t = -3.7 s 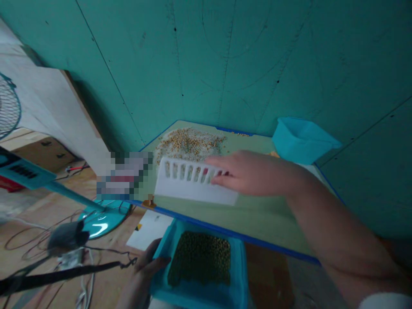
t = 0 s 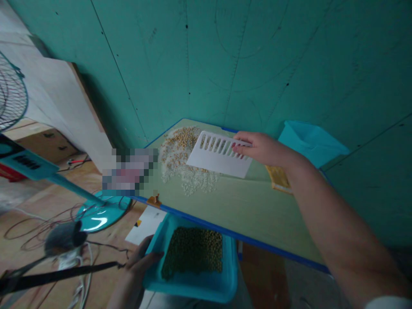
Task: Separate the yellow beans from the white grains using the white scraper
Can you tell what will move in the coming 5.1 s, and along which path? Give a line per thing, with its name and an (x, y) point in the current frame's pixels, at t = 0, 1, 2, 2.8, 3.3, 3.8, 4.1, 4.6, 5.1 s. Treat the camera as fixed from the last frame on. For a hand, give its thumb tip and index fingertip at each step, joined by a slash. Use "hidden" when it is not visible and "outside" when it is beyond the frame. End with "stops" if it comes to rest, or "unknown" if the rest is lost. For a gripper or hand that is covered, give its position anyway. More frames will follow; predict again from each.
white slotted scraper: (220, 154) (207, 164) (208, 165) (203, 173) (207, 171) (204, 176) (205, 176) (208, 170) (214, 168)
right hand: (233, 149)/(229, 148) (219, 159)/(213, 157) (219, 159)/(213, 157) (216, 166)/(210, 164) (217, 162)/(212, 162) (214, 165)/(212, 166) (216, 166)/(216, 167) (219, 160)/(220, 162) (222, 156)/(223, 158)

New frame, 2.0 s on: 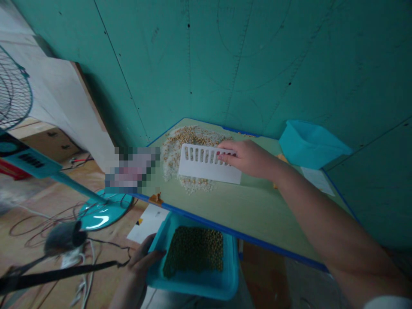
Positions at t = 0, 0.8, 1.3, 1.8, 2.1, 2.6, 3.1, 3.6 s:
white slotted scraper: (210, 164) (204, 171) (208, 170) (206, 175) (207, 175) (209, 169) (215, 167) (211, 174)
right hand: (221, 158)/(215, 156) (217, 164)/(212, 163) (218, 161)/(214, 160) (216, 164)/(213, 164) (218, 165)/(217, 166) (221, 158)/(221, 161) (223, 155)/(224, 157) (219, 161)/(220, 162)

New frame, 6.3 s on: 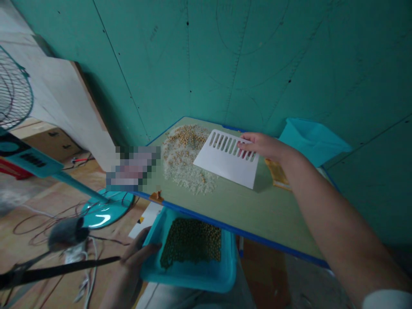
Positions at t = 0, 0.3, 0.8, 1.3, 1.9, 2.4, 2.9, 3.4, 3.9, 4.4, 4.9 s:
white slotted scraper: (228, 159) (233, 162) (232, 168) (228, 172) (228, 177) (230, 178) (230, 181) (229, 184) (233, 185) (235, 187) (236, 188)
blue tray of yellow beans: (190, 245) (190, 246) (190, 246) (190, 246) (191, 246) (192, 247) (192, 247) (192, 246) (193, 247) (193, 248) (204, 255)
left hand: (161, 241)/(159, 227) (161, 242)/(159, 228) (162, 241)/(158, 227) (162, 242)/(159, 228) (162, 242)/(159, 228) (163, 243)/(161, 228) (163, 242)/(160, 227) (163, 242)/(160, 227) (164, 242)/(162, 228) (164, 242)/(163, 228) (173, 244)/(171, 231)
right hand: (235, 148)/(236, 148) (239, 152)/(240, 151) (238, 157)/(237, 156) (233, 161)/(232, 160) (232, 165)/(232, 164) (233, 166)/(233, 165) (233, 168)/(234, 168) (232, 170)/(233, 170) (235, 171)/(234, 170) (236, 172)/(236, 171) (237, 176)/(237, 174)

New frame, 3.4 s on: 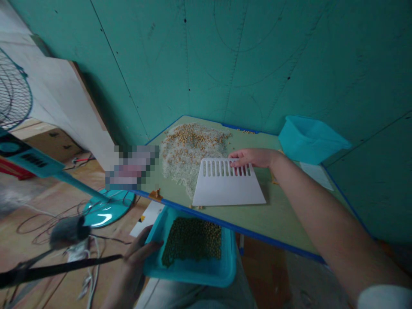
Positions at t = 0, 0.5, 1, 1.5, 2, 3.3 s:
white slotted scraper: (228, 182) (232, 183) (234, 185) (234, 186) (243, 190) (233, 211)
blue tray of yellow beans: (191, 244) (192, 245) (192, 245) (203, 252) (210, 253) (188, 248)
left hand: (162, 239)/(159, 225) (163, 239)/(161, 226) (163, 239)/(162, 226) (172, 241)/(170, 229) (179, 244)/(177, 226) (161, 246)/(159, 231)
right hand: (231, 168)/(231, 168) (233, 169)/(233, 169) (234, 170)/(234, 170) (235, 174)/(235, 172) (249, 181)/(248, 177) (239, 193)/(242, 197)

